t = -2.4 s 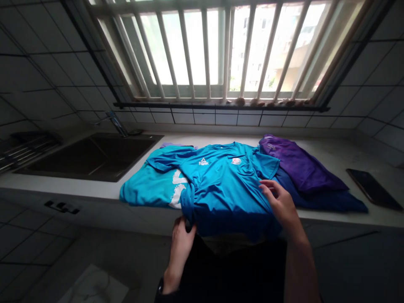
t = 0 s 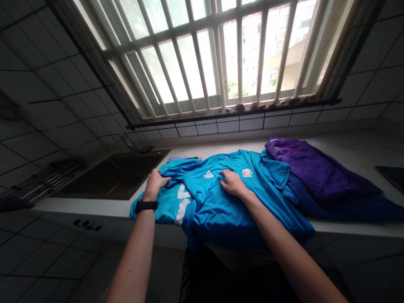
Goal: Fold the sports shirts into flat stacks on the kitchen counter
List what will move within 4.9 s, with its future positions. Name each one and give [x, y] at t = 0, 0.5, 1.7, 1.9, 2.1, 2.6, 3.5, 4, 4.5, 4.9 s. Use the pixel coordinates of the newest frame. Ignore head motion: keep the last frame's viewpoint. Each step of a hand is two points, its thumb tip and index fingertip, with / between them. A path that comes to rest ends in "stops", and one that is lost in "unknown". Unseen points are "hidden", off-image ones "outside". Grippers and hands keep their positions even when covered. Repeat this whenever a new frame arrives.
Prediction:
left hand: [171, 179]/[162, 173] [163, 177]/[158, 177] [210, 177]/[202, 180] [210, 177]/[205, 175] [205, 171]/[202, 170] [213, 180]/[211, 177] [213, 182]/[210, 179] [214, 182]/[212, 175] [208, 174]/[207, 172] [202, 171]/[203, 166]
right hand: [221, 181]/[217, 176] [222, 181]/[218, 177] [225, 180]/[224, 174] [226, 182]/[221, 174] [230, 174]/[225, 169] [218, 188]/[215, 182] [219, 188]/[213, 184] [222, 182]/[222, 174] [229, 173]/[229, 172] [227, 167]/[225, 161]

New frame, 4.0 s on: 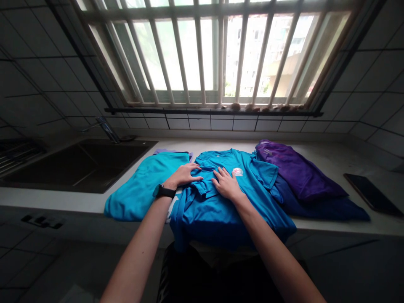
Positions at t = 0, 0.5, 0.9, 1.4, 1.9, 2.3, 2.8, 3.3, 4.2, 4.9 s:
left hand: [204, 178]/[202, 172] [198, 171]/[197, 169] [192, 167]/[193, 162] [201, 174]/[202, 171] [198, 172]/[199, 168] [198, 172]/[200, 169] [199, 173]/[200, 169] [198, 173]/[200, 169] [198, 171]/[197, 173] [202, 158]/[203, 158]
right hand: [212, 180]/[212, 171] [219, 171]/[219, 170] [218, 165]/[216, 158] [221, 163]/[215, 157] [276, 166]/[276, 165] [272, 164]/[279, 153] [236, 174]/[229, 170] [232, 178]/[230, 171] [219, 161]/[215, 157] [238, 155]/[243, 148]

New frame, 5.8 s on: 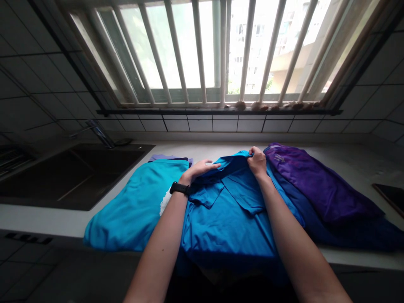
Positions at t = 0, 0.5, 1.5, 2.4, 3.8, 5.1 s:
left hand: [219, 169]/[215, 165] [202, 159]/[203, 156] [207, 171]/[206, 171] [206, 163]/[204, 160] [212, 166]/[214, 157] [205, 182]/[210, 178]
right hand: [251, 158]/[248, 155] [246, 159]/[246, 157] [242, 170]/[238, 173] [240, 174]/[232, 171] [247, 160]/[245, 157] [245, 205]/[242, 190]

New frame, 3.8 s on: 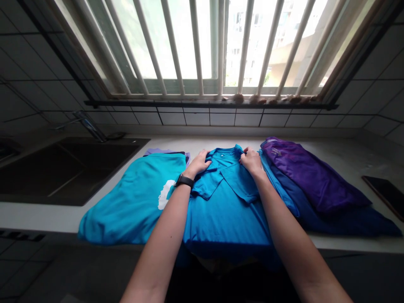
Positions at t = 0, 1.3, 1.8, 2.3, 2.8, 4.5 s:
blue sports shirt with white logos: [227, 205] [228, 199] [231, 204] [232, 205] [231, 221] [224, 202]
left hand: [209, 161]/[211, 151] [202, 177]/[207, 173] [199, 235]/[198, 232] [189, 258]/[189, 254] [163, 219]/[171, 206] [204, 163]/[207, 153]
right hand: [244, 155]/[242, 151] [242, 198]/[239, 184] [291, 241]/[279, 234] [293, 266]/[287, 261] [304, 235]/[291, 228] [238, 157]/[246, 151]

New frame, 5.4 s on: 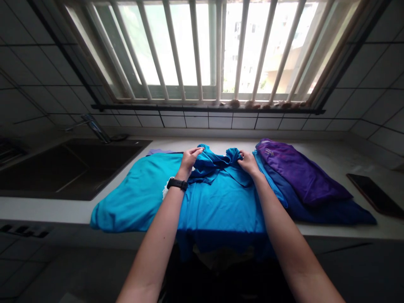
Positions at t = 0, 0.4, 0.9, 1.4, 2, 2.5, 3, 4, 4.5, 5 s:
blue sports shirt with white logos: [223, 198] [224, 197] [223, 197] [224, 198] [224, 193] [233, 222] [228, 208] [226, 195] [230, 206] [229, 206]
left hand: [203, 152]/[204, 149] [201, 151]/[198, 142] [193, 145]/[192, 143] [197, 142]/[194, 145] [188, 130]/[184, 131] [184, 254]/[192, 240] [197, 179]/[198, 177] [192, 206]/[196, 206] [178, 220]/[187, 222] [192, 192]/[193, 189]
right hand: [239, 161]/[235, 156] [246, 156]/[243, 154] [251, 155]/[246, 152] [232, 157]/[234, 156] [256, 138]/[252, 137] [287, 232]/[277, 236] [248, 177]/[243, 175] [260, 202]/[248, 199] [281, 213]/[274, 213] [268, 190]/[259, 182]

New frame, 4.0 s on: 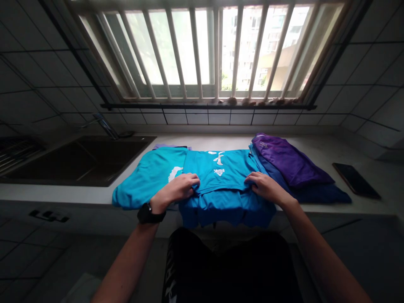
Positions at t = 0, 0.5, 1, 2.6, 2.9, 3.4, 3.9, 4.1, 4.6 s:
blue sports shirt with white logos: [223, 181] [225, 186] [225, 190] [222, 176] [221, 176] [223, 176] [222, 177] [222, 178] [224, 186]
left hand: [194, 190]/[198, 191] [184, 198]/[191, 199] [194, 178]/[195, 176] [197, 195]/[202, 186] [189, 193]/[196, 194] [199, 209]/[205, 200] [192, 204]/[206, 203] [198, 206]/[205, 210] [212, 191]/[212, 188]
right hand: [253, 187]/[243, 185] [268, 192]/[262, 192] [259, 176]/[252, 170] [249, 189]/[239, 184] [252, 187]/[248, 190] [253, 192]/[247, 190] [246, 189]/[241, 181] [245, 178]/[242, 173] [228, 162]/[224, 161]

